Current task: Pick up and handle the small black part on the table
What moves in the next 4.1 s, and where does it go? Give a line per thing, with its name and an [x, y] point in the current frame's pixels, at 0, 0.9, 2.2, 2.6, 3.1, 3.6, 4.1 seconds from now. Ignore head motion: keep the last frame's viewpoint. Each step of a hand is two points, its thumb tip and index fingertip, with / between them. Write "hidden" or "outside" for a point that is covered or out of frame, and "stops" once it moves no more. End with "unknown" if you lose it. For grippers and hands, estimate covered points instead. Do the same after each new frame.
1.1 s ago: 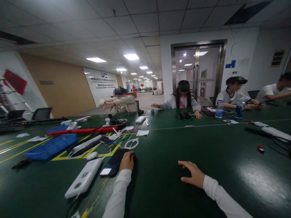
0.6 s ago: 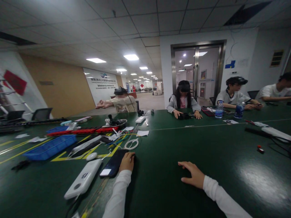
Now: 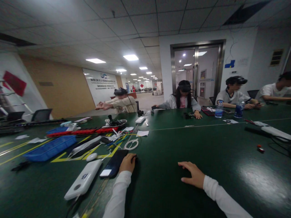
small black part: [133, 159] [160, 161] [159, 159] [138, 158] stops
left hand: [134, 157]/[137, 155] [162, 162]/[165, 156] [157, 161]/[160, 151] [135, 157]/[134, 149] [136, 155]/[132, 149] [137, 156]/[134, 149] [140, 157]/[140, 153]

